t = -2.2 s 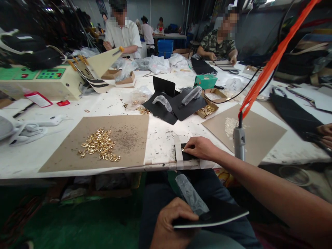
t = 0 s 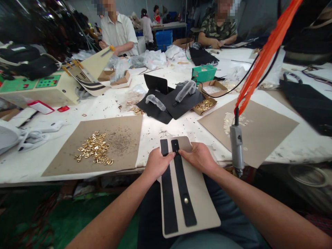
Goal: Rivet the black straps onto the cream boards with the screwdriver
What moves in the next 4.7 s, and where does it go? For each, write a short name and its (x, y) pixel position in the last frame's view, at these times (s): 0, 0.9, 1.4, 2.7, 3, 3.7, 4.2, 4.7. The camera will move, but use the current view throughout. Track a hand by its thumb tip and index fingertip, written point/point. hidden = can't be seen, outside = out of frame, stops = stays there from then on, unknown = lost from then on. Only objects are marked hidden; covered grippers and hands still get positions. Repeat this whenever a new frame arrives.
cream board with black straps and wrapped handle: (187, 188) (186, 186) (185, 183) (184, 168) (183, 185) (188, 190) (187, 193) (184, 183)
right hand: (180, 151)/(184, 154) (180, 149)/(182, 150) (178, 147)/(182, 145) (231, 130)/(229, 130) (234, 132)/(232, 133) (178, 150)/(177, 153) (177, 149)/(177, 150) (232, 148)/(243, 138)

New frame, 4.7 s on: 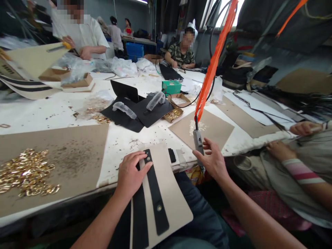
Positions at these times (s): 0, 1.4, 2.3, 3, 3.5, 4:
cream board with black straps and wrapped handle: (158, 194) (161, 205) (162, 202) (157, 194) (152, 172) (279, 95)
grey electric screwdriver on orange cord: (199, 145) (157, 134) (146, 142) (188, 145) (191, 147) (191, 147)
left hand: (150, 162)/(148, 157) (152, 165)/(150, 160) (151, 164)/(148, 156) (150, 163)/(148, 159) (143, 159)/(141, 154) (133, 172)/(135, 170)
right hand: (197, 151)/(204, 141) (136, 144)/(144, 149) (129, 152)/(138, 152) (194, 156)/(189, 143) unknown

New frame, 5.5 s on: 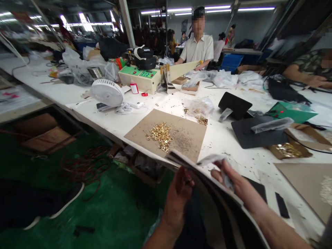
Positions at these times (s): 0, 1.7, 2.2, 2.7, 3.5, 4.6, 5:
cream board with black straps and wrapped handle: (218, 204) outside outside outside outside (275, 234) (267, 228)
left hand: (188, 183)/(185, 167) (228, 234)/(220, 231) unknown
right hand: (221, 163)/(216, 182) (252, 184)/(247, 182) (256, 189)/(244, 183) (254, 184)/(246, 182) (257, 184)/(249, 179) (272, 199)/(267, 201) (261, 184)/(260, 189)

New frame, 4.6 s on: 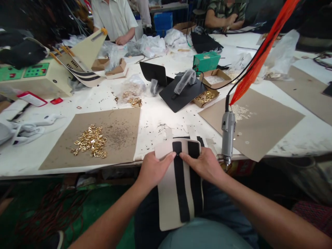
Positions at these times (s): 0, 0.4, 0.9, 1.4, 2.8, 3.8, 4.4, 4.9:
cream board with black straps and wrapped handle: (179, 183) (183, 179) (183, 178) (183, 180) (183, 164) (181, 168) (179, 175) (182, 180)
left hand: (174, 154)/(172, 150) (172, 144)/(170, 143) (172, 143)/(170, 143) (172, 143)/(165, 134) (177, 145)/(174, 141) (175, 146)/(173, 142) (175, 147)/(174, 143) (176, 151)/(174, 145)
right hand: (181, 155)/(183, 156) (181, 144)/(184, 147) (180, 142)/(183, 145) (179, 142)/(182, 143) (234, 124)/(231, 124) (232, 126)/(231, 127) (237, 124)/(238, 126) (179, 147)/(180, 151)

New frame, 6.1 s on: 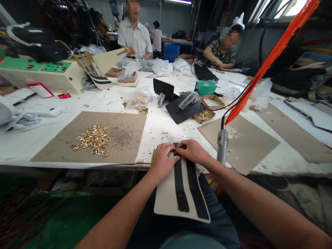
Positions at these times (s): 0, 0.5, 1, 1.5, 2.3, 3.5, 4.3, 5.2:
cream board with black straps and wrapped handle: (182, 185) (182, 186) (180, 181) (180, 183) (181, 189) (182, 189) (180, 177) (182, 169)
grey electric screwdriver on orange cord: (222, 147) (222, 147) (222, 148) (219, 137) (194, 127) hidden (221, 139) (217, 141)
right hand: (179, 151)/(178, 152) (178, 152)/(178, 153) (220, 148)/(223, 146) (213, 143)/(212, 141) (175, 131)/(180, 137) unknown

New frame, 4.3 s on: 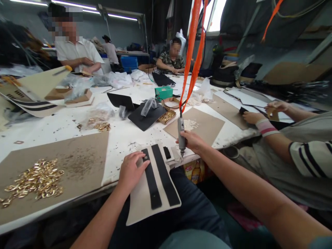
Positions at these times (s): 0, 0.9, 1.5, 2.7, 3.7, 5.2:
cream board with black straps and wrapped handle: (153, 183) (148, 175) (130, 178) hidden (138, 223) (131, 200)
left hand: (147, 161)/(145, 157) (137, 167)/(137, 163) (116, 203)/(112, 181) unknown
right hand: (179, 133)/(179, 134) (163, 188)/(156, 184) (142, 180)/(133, 174) (83, 177)/(84, 179) (146, 161)/(146, 162) (121, 233)/(122, 199)

